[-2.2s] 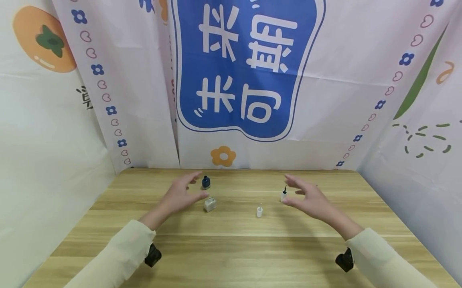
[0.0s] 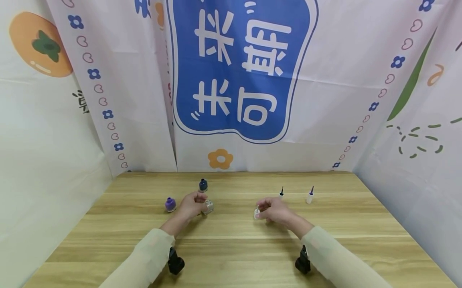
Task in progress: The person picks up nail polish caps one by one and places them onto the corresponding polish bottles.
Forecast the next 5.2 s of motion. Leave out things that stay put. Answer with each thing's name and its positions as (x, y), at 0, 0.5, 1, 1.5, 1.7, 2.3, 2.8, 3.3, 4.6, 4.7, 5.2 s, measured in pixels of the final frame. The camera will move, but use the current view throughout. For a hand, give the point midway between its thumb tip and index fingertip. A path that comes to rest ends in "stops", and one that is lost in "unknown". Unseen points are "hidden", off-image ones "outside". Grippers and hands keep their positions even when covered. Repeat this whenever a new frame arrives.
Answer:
clear glass nail polish bottle: (209, 207) (209, 207) (209, 207) (207, 206) (207, 206) (210, 204) (217, 206) (223, 208) (232, 212) stops
white nail polish cap with pale brush: (256, 214) (257, 214) (257, 213) (259, 212) (260, 210) (260, 205) (258, 205) (253, 204) stops
left hand: (201, 203) (202, 206) (202, 206) (201, 203) (202, 203) (204, 202) (211, 203) (218, 205) (229, 209) stops
right hand: (249, 211) (249, 213) (248, 214) (250, 212) (252, 210) (253, 205) (249, 204) (245, 204) (243, 205) stops

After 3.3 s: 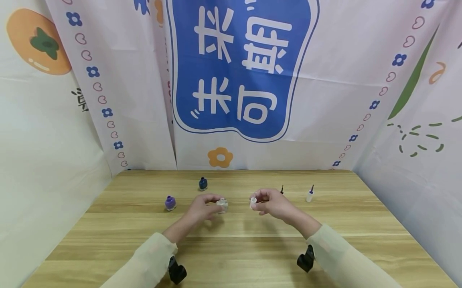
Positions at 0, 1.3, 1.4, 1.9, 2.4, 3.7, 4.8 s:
clear glass nail polish bottle: (223, 206) (232, 210) (232, 210) (233, 211) (234, 211) (237, 214) (239, 214)
white nail polish cap with pale brush: (253, 202) (254, 201) (254, 202) (252, 204) (252, 204) (246, 203) (243, 203)
left hand: (218, 204) (229, 207) (230, 207) (230, 208) (231, 208) (234, 212) (235, 211)
right hand: (245, 203) (243, 203) (242, 204) (241, 206) (241, 206) (236, 207) (233, 209)

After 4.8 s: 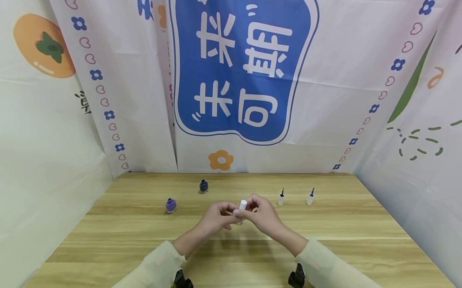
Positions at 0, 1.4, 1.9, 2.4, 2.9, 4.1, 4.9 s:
right hand: (234, 211) (232, 207) (232, 208) (233, 203) (232, 206) (233, 201) (233, 205)

